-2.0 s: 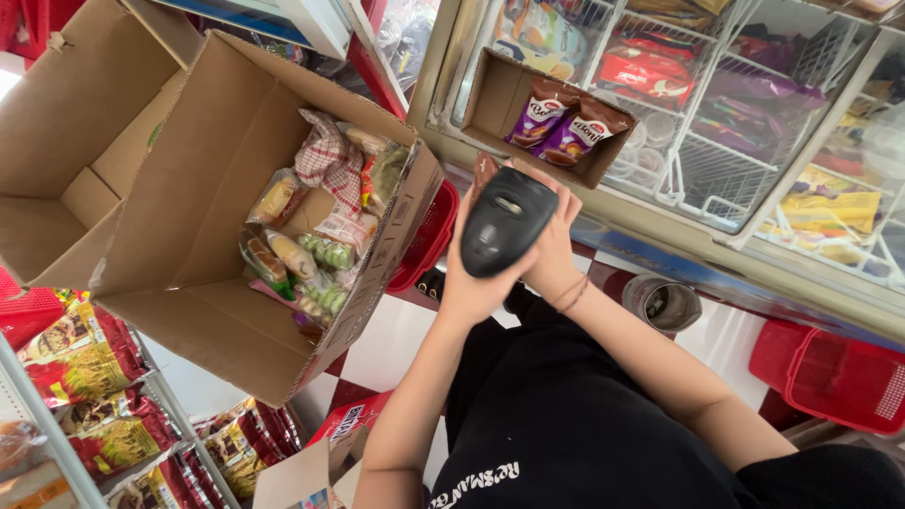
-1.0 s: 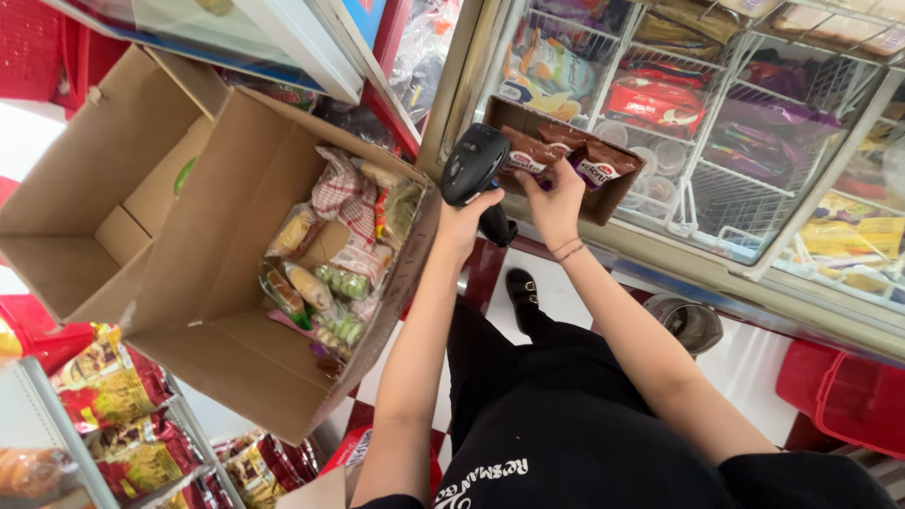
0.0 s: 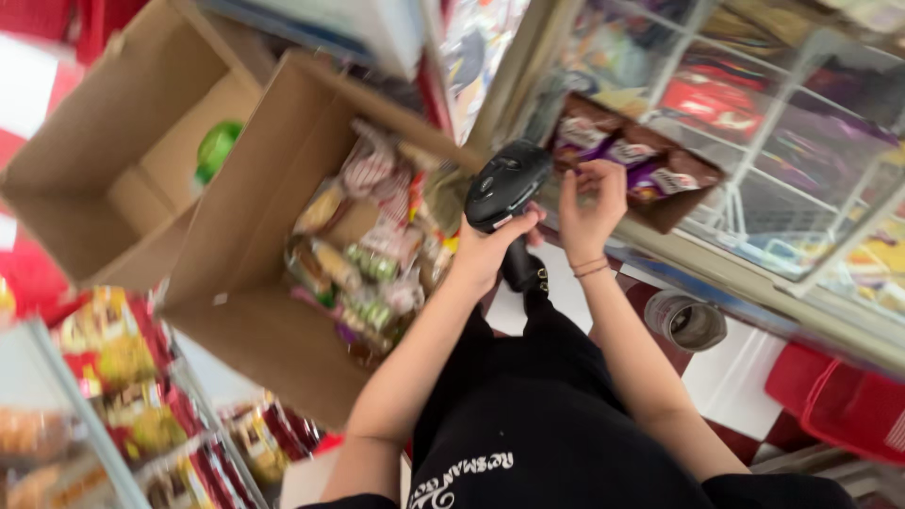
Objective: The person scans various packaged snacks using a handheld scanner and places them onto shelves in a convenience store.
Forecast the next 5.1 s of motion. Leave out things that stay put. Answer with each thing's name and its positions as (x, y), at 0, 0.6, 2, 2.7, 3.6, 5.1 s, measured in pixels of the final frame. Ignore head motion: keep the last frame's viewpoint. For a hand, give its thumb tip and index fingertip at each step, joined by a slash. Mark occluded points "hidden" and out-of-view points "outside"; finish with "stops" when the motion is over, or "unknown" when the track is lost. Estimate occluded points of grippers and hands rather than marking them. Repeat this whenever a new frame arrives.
black handheld barcode scanner: (506, 188) (323, 294) (304, 319) (299, 339) (419, 335) (624, 164)
purple Bonita snack sachet: hidden hidden (335, 311) (332, 270) (465, 233) (696, 180)
left hand: (535, 219)/(532, 202) (345, 300)/(345, 302) (326, 346)/(325, 317) (325, 360)/(310, 315) (441, 358)/(427, 338) (637, 195)/(628, 180)
right hand: (570, 172)/(583, 168) (373, 302)/(362, 285) (344, 305)/(338, 287) (359, 264)/(353, 244) (501, 212)/(448, 218) (672, 188)/(697, 167)

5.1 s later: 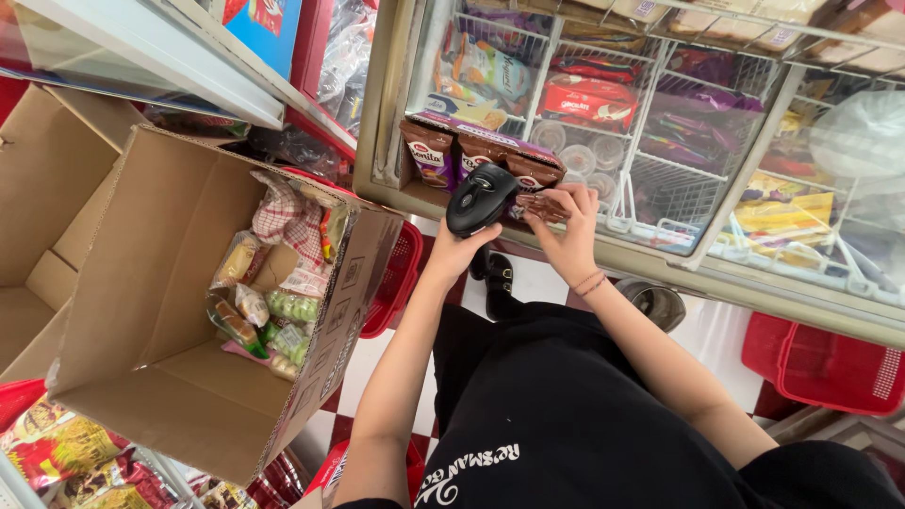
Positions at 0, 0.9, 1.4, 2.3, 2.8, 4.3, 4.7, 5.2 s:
black handheld barcode scanner: (481, 199) (417, 205) (456, 230) hidden hidden hidden (774, 191) (449, 338)
Bonita cardboard display box with sachets: (484, 170) (498, 183) (647, 182) hidden hidden hidden hidden hidden
purple Bonita snack sachet: (428, 154) (432, 159) (583, 91) hidden hidden hidden hidden hidden
purple Bonita snack sachet: (544, 206) (547, 208) (790, 208) hidden hidden hidden hidden hidden
left hand: (499, 229)/(491, 213) (440, 224)/(423, 205) (487, 264)/(473, 205) unknown
right hand: (526, 218)/(541, 194) (527, 238)/(580, 158) (685, 276)/(824, 196) unknown

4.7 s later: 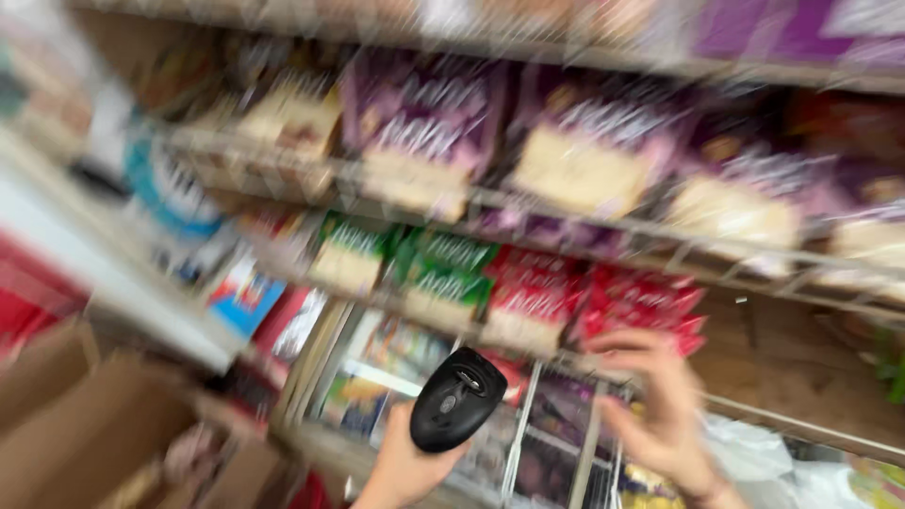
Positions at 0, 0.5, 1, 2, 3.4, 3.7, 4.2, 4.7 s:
black handheld barcode scanner: (458, 400) (233, 500) outside outside outside hidden hidden hidden
left hand: (469, 442)/(466, 416) outside/(251, 500) outside outside outside outside/(88, 499) outside outside/(39, 464)
right hand: (597, 399)/(609, 365) (365, 469)/(356, 449) (201, 469)/(197, 453) outside (83, 500)/outside outside outside outside/(151, 489)

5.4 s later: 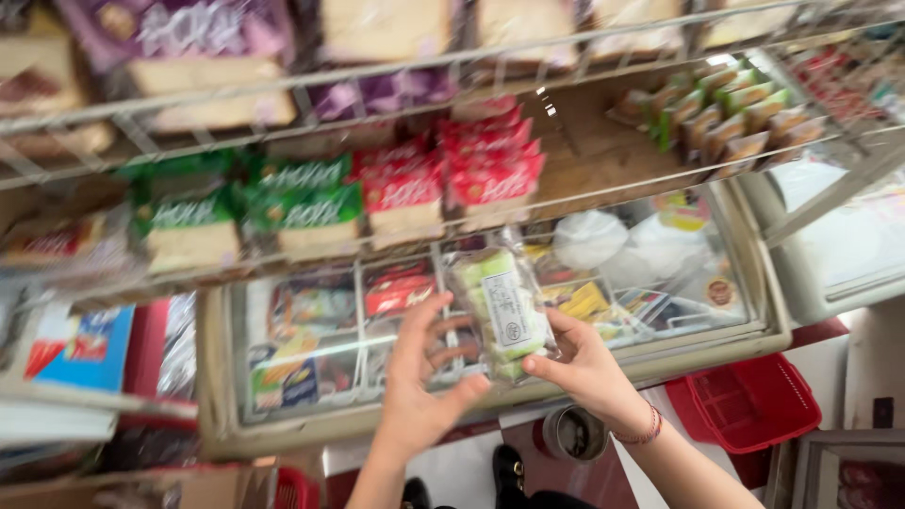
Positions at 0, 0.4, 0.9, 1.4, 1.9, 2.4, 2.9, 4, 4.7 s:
clear pack of green cakes: (503, 308) (626, 202) outside outside outside outside outside hidden hidden
left hand: (477, 368)/(437, 293) (600, 287)/(599, 218) outside outside outside outside outside outside outside
right hand: (522, 367)/(508, 315) (617, 274)/(666, 207) (774, 33)/outside outside outside outside outside outside outside

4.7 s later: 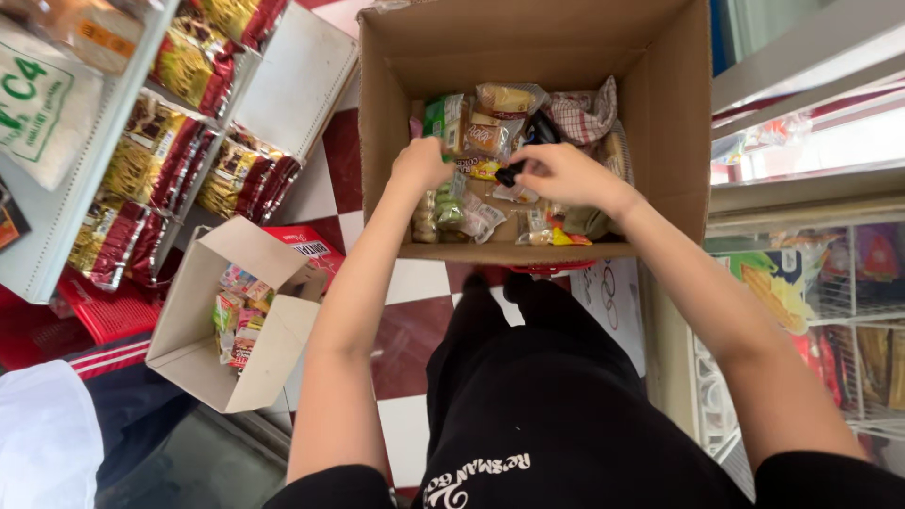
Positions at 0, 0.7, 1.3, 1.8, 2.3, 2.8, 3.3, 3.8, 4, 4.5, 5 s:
clear pack of green cakes: (450, 202) (450, 202) (467, 218) (568, 155) (705, 317) outside outside outside outside hidden hidden
clear pack of pale yellow cakes: (424, 219) hidden hidden (468, 136) (674, 253) (841, 431) outside outside hidden hidden hidden
left hand: (448, 170)/(443, 155) (435, 190)/(436, 194) (446, 187)/(443, 169) (442, 135)/(438, 113) (639, 300)/(649, 208) (804, 459)/(832, 400) outside outside unknown
right hand: (522, 177)/(513, 157) (437, 188)/(441, 196) (459, 200)/(452, 204) (547, 171)/(541, 146) (694, 337)/(687, 277) outside/(881, 478) outside outside outside unknown

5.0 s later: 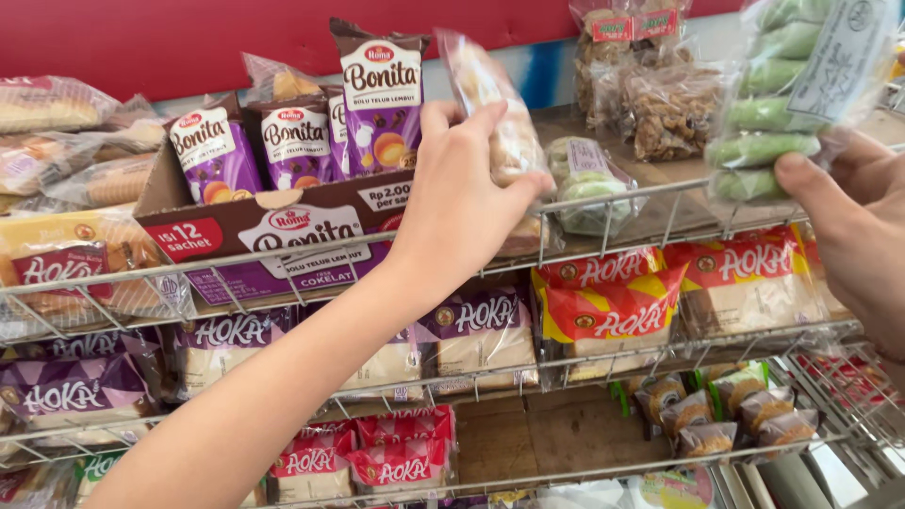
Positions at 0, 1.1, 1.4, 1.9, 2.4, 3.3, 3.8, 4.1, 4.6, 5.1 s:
clear pack of green cakes: (799, 96) (655, 150) (652, 167) (658, 170) (643, 198) hidden hidden hidden hidden hidden
clear pack of pale yellow cakes: (495, 127) (480, 151) (479, 152) (492, 169) (492, 169) hidden hidden hidden hidden hidden
left hand: (541, 183)/(500, 107) (569, 235)/(587, 174) (576, 243)/(591, 183) (585, 227)/(597, 182) (471, 423)/(473, 396) outside outside outside outside outside
right hand: (780, 160)/(763, 131) (683, 157)/(682, 129) (666, 186)/(664, 148) (692, 175)/(675, 157) (595, 352)/(598, 325) outside outside outside outside outside

